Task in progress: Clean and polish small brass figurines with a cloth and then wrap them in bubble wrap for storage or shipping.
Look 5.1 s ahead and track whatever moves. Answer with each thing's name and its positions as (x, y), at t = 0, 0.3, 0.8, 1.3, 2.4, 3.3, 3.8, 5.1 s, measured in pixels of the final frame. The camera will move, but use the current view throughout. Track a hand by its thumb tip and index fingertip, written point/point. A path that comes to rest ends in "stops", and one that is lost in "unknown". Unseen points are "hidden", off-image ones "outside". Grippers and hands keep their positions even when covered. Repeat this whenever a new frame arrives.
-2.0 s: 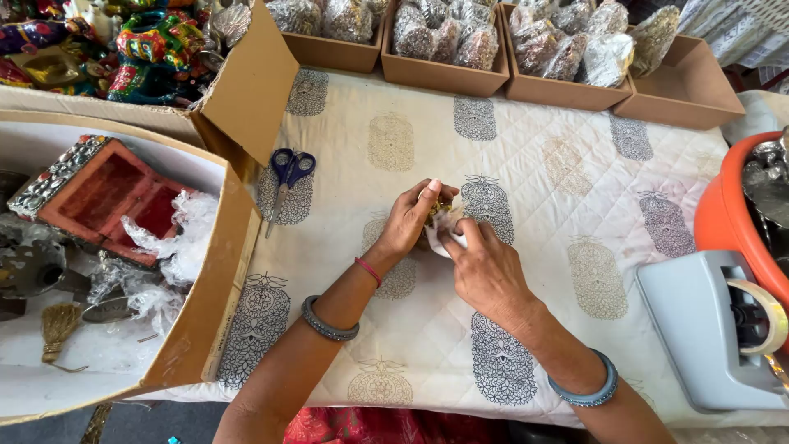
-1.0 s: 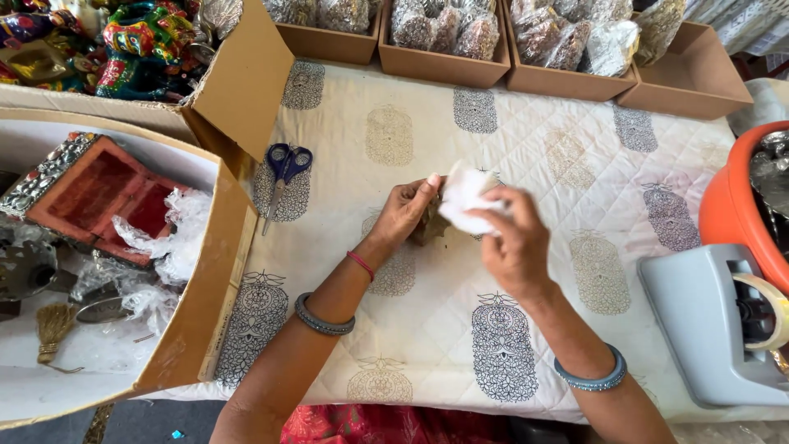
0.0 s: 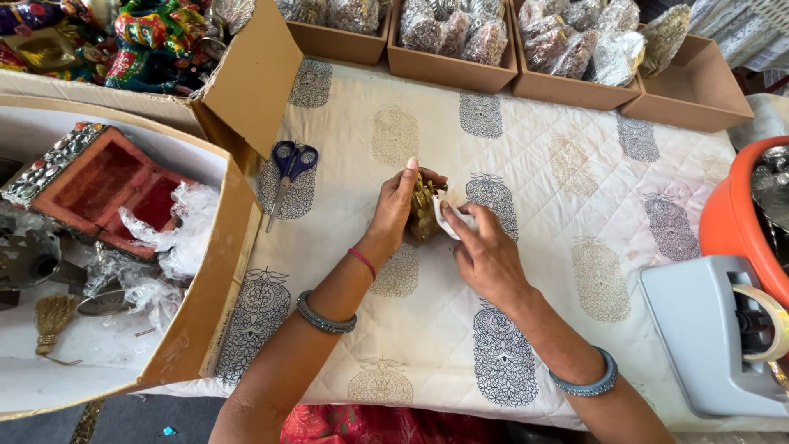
small brass figurine: (423, 211) (425, 208) (424, 206) (429, 222) (430, 224) (430, 229) (429, 222) (440, 232)
white polishing cloth: (454, 218) (448, 223) (412, 256) (479, 216) (458, 220) (453, 218) (460, 209) (459, 205)
left hand: (411, 160)/(439, 181) (413, 160)/(438, 182) (401, 157)/(426, 176) (428, 170)/(444, 198) (433, 175)/(449, 186) (435, 177)/(459, 179) (429, 173)/(452, 198) (436, 184)/(461, 212)
right hand: (460, 247)/(441, 205) (452, 256)/(429, 223) (428, 270)/(408, 273) (508, 223)/(486, 216) (474, 245)/(455, 223) (463, 250)/(454, 219) (479, 237)/(466, 213) (465, 241)/(453, 197)

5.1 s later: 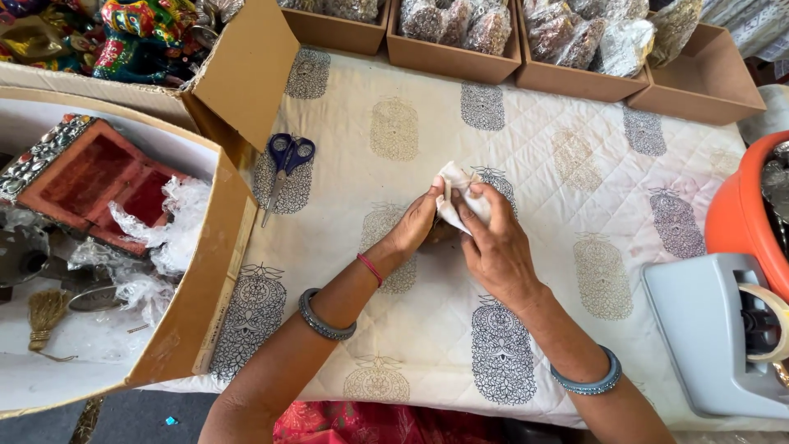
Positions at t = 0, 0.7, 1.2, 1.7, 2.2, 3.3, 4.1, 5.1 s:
small brass figurine: (439, 227) (444, 227) (448, 217) (446, 212) (431, 191) (433, 197) (438, 199) (443, 189)
white polishing cloth: (460, 200) (469, 193) (470, 196) (465, 202) (454, 215) (448, 209) (452, 202) (450, 214)
left hand: (436, 178)/(461, 206) (442, 194)/(457, 179) (453, 185)/(461, 178) (463, 194)/(449, 176) (455, 184)/(427, 172) (448, 180)/(428, 168) (440, 174)/(451, 170) (442, 178)/(452, 168)
right hand: (465, 237)/(454, 192) (483, 220)/(474, 188) (485, 221)/(485, 188) (472, 230)/(461, 205) (465, 234)/(453, 215) (465, 236)/(459, 199) (456, 242)/(458, 201) (462, 242)/(445, 203)

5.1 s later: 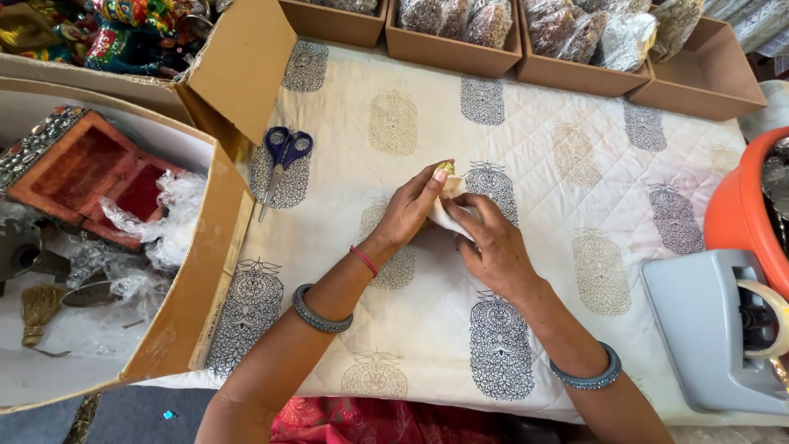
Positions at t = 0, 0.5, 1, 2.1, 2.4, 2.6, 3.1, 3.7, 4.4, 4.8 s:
small brass figurine: (441, 185) (433, 184) (436, 186) (426, 195) (427, 200) (432, 208) (434, 209) (433, 203) (432, 210) (435, 223)
white polishing cloth: (449, 210) (441, 215) (438, 214) (413, 254) (473, 192) (456, 200) (459, 196) (439, 226) (454, 215) (456, 202)
left hand: (440, 173)/(450, 164) (430, 168)/(446, 163) (432, 170)/(445, 169) (413, 163)/(430, 161) (415, 162)/(442, 164) (430, 173)/(448, 182) (429, 170)/(453, 192) (425, 171)/(452, 179) (424, 169)/(450, 165) (429, 176)/(457, 198)
right hand: (461, 238)/(443, 199) (456, 246)/(448, 216) (456, 245)/(446, 214) (435, 265)/(418, 265) (481, 214)/(483, 187) (463, 234)/(451, 196) (470, 226)/(468, 196) (451, 247)/(438, 232) (460, 244)/(448, 222) (463, 235)/(439, 205)

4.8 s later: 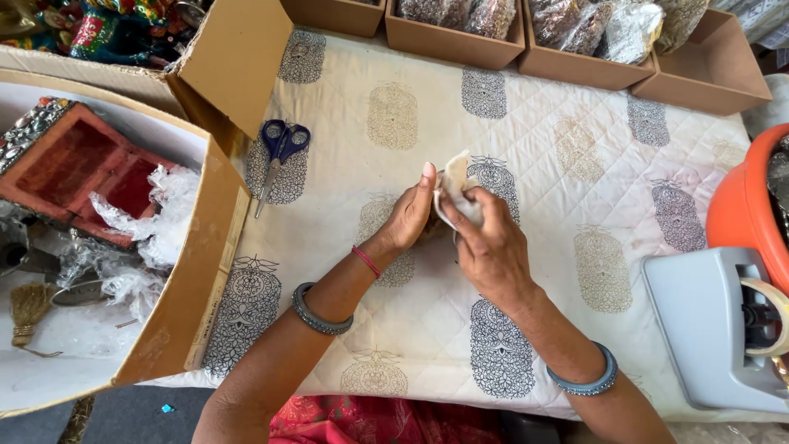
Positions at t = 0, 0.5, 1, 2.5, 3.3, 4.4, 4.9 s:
small brass figurine: (434, 216) (431, 216) (414, 193) (424, 193) (431, 200) (438, 206) (439, 205)
white polishing cloth: (456, 195) (466, 196) (427, 221) (423, 240) (449, 209) (438, 225) (447, 222)
left hand: (428, 167)/(457, 190) (440, 170)/(461, 173) (399, 146)/(430, 172) (407, 151)/(433, 169) (436, 165)/(458, 186) (449, 178)/(463, 192) (445, 173)/(463, 186)
right hand: (463, 228)/(439, 197) (476, 225)/(462, 192) (437, 257)/(419, 236) (431, 268)/(410, 248) (460, 232)/(450, 202) (455, 241)/(441, 223) (463, 229)/(451, 215)

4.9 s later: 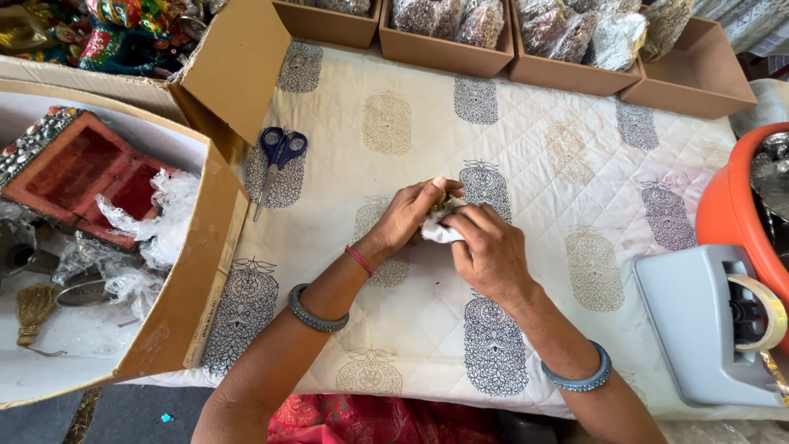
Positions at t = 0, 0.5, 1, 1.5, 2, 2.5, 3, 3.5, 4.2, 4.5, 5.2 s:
white polishing cloth: (443, 226) (453, 206) (458, 197) (431, 217) (446, 211) (447, 207) (454, 200) (443, 210) (450, 201) stops
left hand: (440, 178)/(458, 191) (434, 173)/(449, 157) (430, 169)/(442, 191) (422, 170)/(453, 180) (429, 168)/(448, 179) (427, 169)/(450, 182) (425, 166)/(445, 190) (423, 166)/(444, 181) (425, 169)/(446, 178) (425, 170)/(446, 180) (426, 172)/(447, 186)
right hand: (459, 233)/(447, 219) (460, 233)/(449, 210) (479, 221)/(468, 193) (449, 244)/(423, 225) (465, 225)/(448, 208) (454, 244)/(447, 218) (472, 226)/(464, 200) (454, 243)/(446, 221) (450, 230)/(454, 198) stops

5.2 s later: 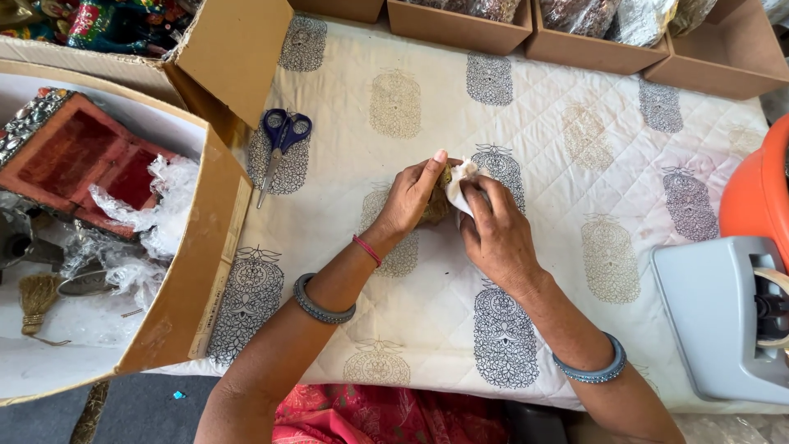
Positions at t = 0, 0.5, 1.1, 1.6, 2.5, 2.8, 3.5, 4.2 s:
small brass figurine: (436, 199) (438, 199) (436, 199) (434, 189) (443, 186) (446, 185) (436, 189) (438, 190)
white polishing cloth: (461, 186) (461, 188) (465, 191) (459, 201) (453, 197) (447, 213) (470, 201) (470, 201)
left hand: (441, 153)/(461, 168) (441, 154)/(460, 172) (440, 152)/(453, 182) (428, 144)/(457, 167) (433, 151)/(470, 160) (433, 151)/(473, 162) (419, 137)/(461, 155) (422, 138)/(458, 158)
right hand: (465, 219)/(467, 185) (466, 220)/(466, 187) (472, 212)/(475, 188) (471, 222)/(456, 207) (465, 230)/(449, 205) (456, 235)/(446, 214) (483, 217)/(481, 194) (481, 220)/(479, 199)

